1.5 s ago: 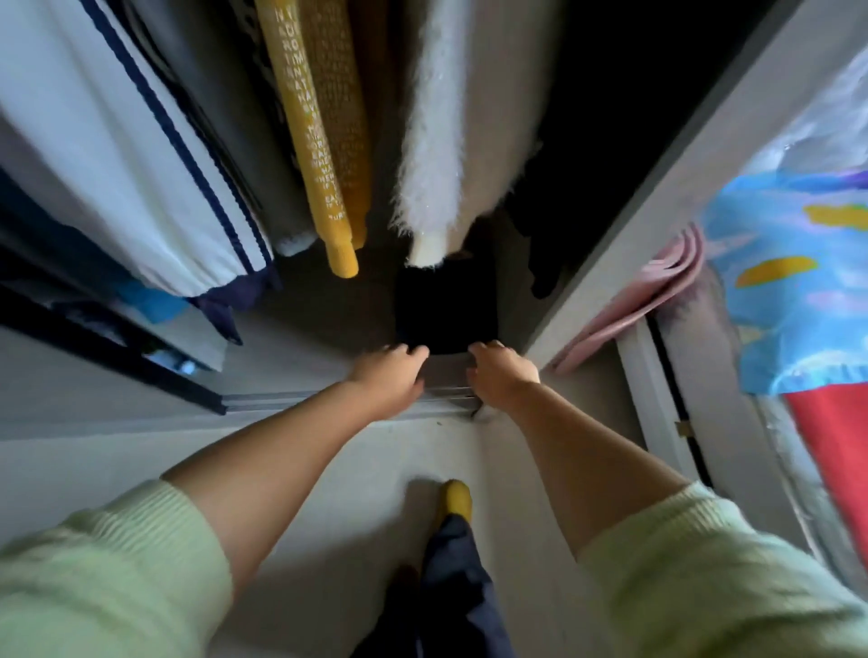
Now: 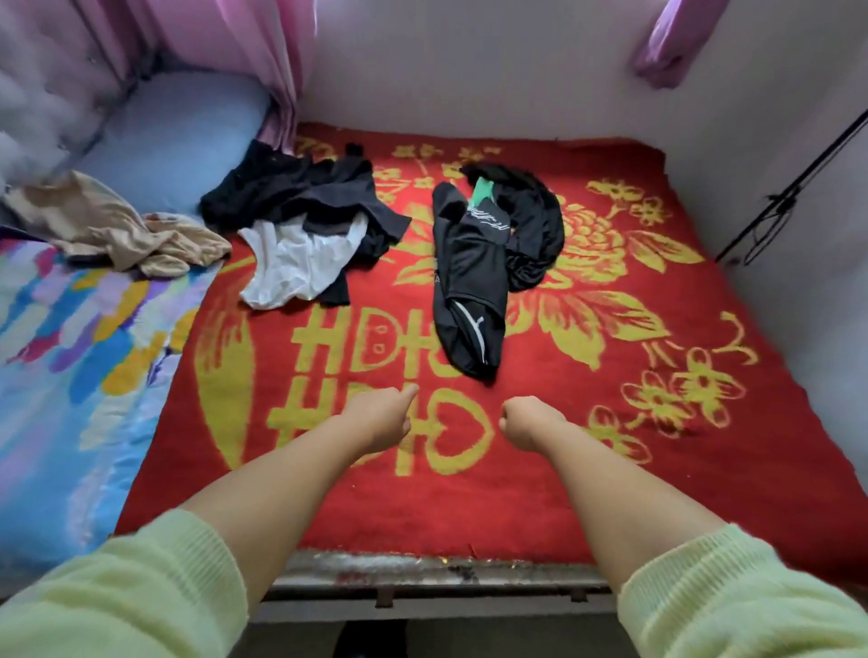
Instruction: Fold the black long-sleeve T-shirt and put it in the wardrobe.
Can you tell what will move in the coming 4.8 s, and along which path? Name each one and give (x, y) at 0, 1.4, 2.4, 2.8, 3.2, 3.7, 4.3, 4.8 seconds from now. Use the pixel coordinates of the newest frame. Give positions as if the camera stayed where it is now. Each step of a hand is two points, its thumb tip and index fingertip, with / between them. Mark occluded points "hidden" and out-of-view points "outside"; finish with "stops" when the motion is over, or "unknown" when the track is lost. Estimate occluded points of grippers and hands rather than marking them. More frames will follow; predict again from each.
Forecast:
black long-sleeve T-shirt with green and white print: (471, 278) (486, 262) (400, 276) (352, 271) (442, 188) (484, 199) (453, 181) (511, 168)
left hand: (406, 410)/(415, 378) (407, 315)/(405, 307) (355, 288)/(377, 283) (280, 190)/(293, 187) (317, 54)/(338, 52) outside (423, 6)/(409, 25) outside
right hand: (510, 420)/(507, 427) (496, 376)/(494, 374) (387, 279)/(370, 247) (463, 168)/(459, 175) (577, 4)/(560, 17) outside outside outside

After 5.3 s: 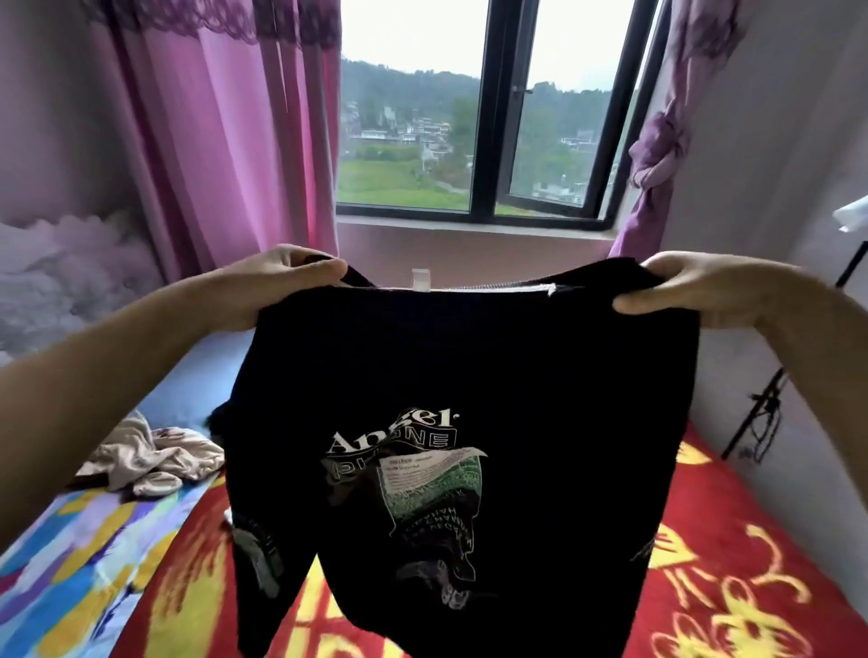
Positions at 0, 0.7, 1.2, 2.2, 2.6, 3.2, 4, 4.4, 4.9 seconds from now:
black long-sleeve T-shirt with green and white print: (468, 454) (458, 456) (436, 452) (338, 466) (305, 471) (401, 455) (430, 493) (418, 564) (420, 576)
left hand: (349, 281)/(364, 292) (443, 288)/(456, 292) (466, 308)/(467, 294) unknown
right hand: (630, 322)/(601, 328) (426, 331)/(433, 285) (462, 295)/(468, 287) unknown

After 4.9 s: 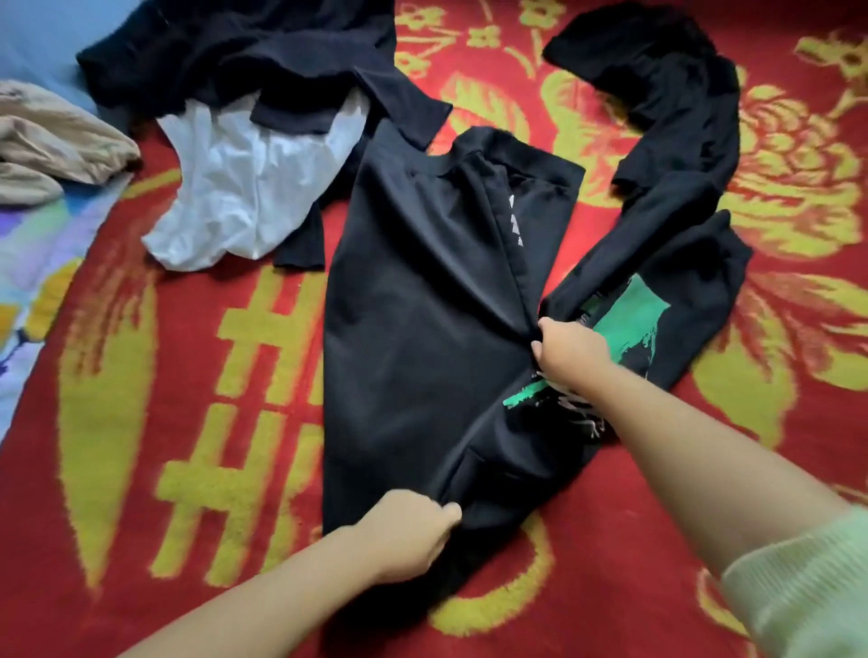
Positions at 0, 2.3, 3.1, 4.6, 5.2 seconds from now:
black long-sleeve T-shirt with green and white print: (454, 360) (416, 264) (445, 240) (463, 366) (473, 408)
left hand: (447, 519)/(442, 513) (266, 132)/(285, 96) (404, 74)/(378, 131) (378, 406)/(368, 434) (390, 605)/(379, 579)
right hand: (536, 336)/(546, 332) (516, 118)/(507, 122) (385, 175)/(362, 94) (603, 407)/(646, 382) (583, 569)/(582, 568)

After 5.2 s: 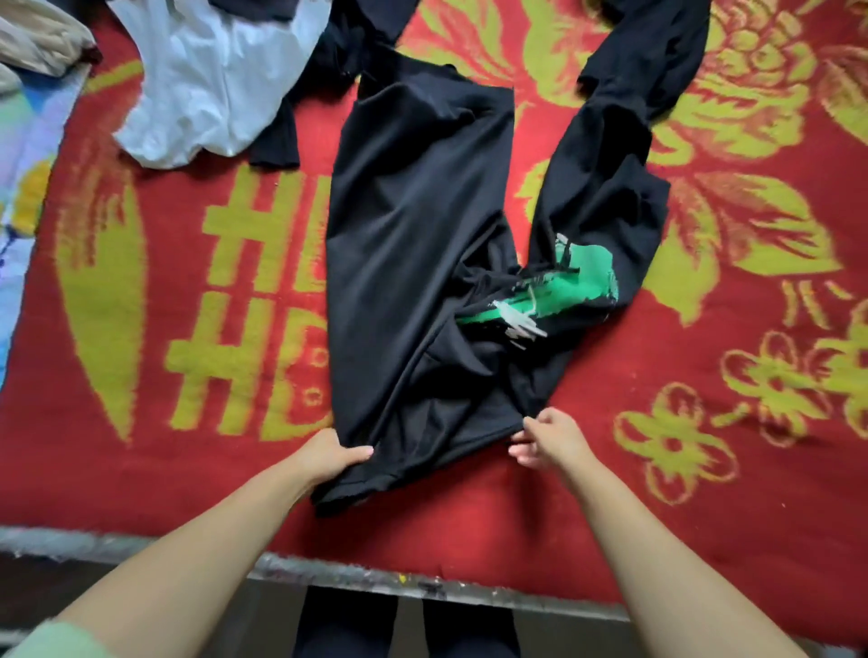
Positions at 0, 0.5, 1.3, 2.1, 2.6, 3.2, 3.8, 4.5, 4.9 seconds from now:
black long-sleeve T-shirt with green and white print: (441, 298) (448, 292) (445, 292) (481, 329) (458, 340) (460, 325) (462, 345) (467, 293) (466, 298)
left hand: (373, 450)/(364, 436) (479, 406)/(457, 377) (522, 441)/(514, 390) (537, 474)/(565, 425) (433, 386)/(445, 374) (441, 351)/(465, 315) (368, 507)/(392, 513) (465, 375)/(465, 326) (437, 407)/(439, 346)
right hand: (527, 421)/(527, 420) (602, 272)/(630, 293) (614, 193)/(647, 197) (710, 201)/(708, 184) (480, 285)/(484, 245) (499, 366)/(482, 320) (524, 519)/(499, 510) (458, 379)/(460, 327) (498, 394)/(506, 343)

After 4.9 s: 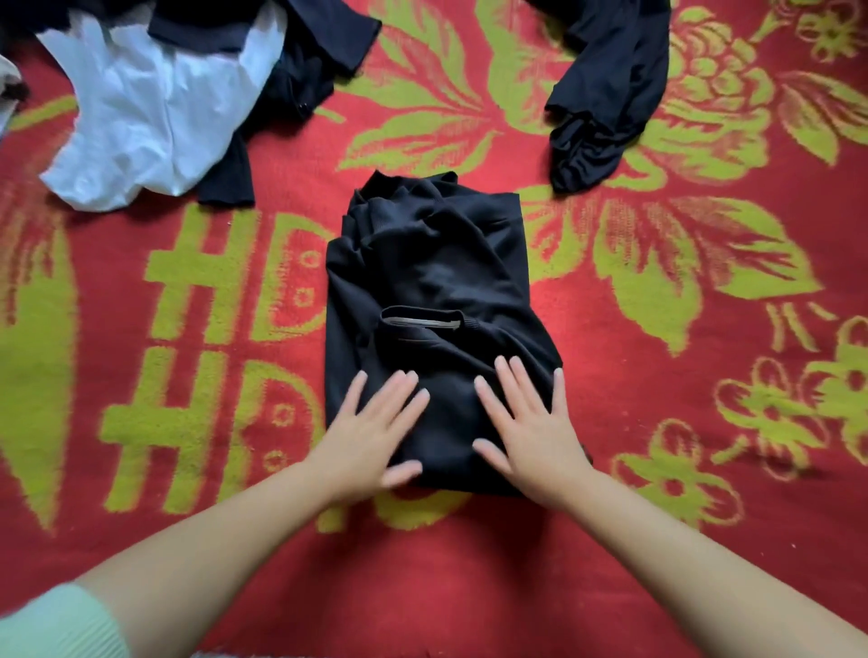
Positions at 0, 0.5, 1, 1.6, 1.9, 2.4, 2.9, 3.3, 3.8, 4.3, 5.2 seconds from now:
black long-sleeve T-shirt with green and white print: (441, 339) (435, 363) (438, 417) (439, 396) (436, 409) (427, 399) outside hidden hidden hidden outside
left hand: (414, 463)/(414, 393) (359, 477)/(400, 422) (353, 327)/(361, 324) (427, 413)/(421, 365) (384, 510)/(409, 418) (360, 413)/(411, 373) (91, 471)/(178, 357) unknown
right hand: (481, 445)/(487, 386) (514, 472)/(457, 436) (509, 353)/(486, 320) (454, 392)/(463, 351) (439, 483)/(453, 399) (481, 452)/(452, 394) (366, 409)/(278, 339) unknown

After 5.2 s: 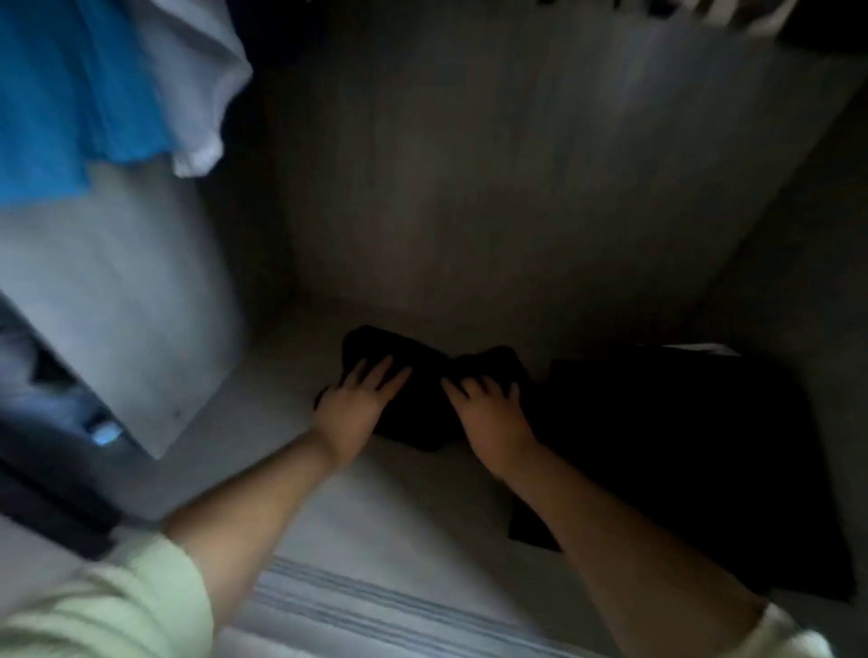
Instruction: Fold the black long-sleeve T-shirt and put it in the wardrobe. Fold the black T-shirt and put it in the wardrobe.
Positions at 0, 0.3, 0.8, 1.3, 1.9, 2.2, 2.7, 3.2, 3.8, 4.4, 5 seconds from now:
black long-sleeve T-shirt with green and white print: (427, 391) (432, 435) (432, 433) (459, 345) (459, 345) hidden hidden hidden hidden hidden hidden
left hand: (373, 402)/(408, 369) (355, 523)/(398, 450) (379, 488)/(414, 430) (412, 501)/(457, 418) unknown
right hand: (472, 415)/(448, 373) (456, 516)/(448, 454) (454, 501)/(443, 451) (506, 514)/(493, 436) unknown

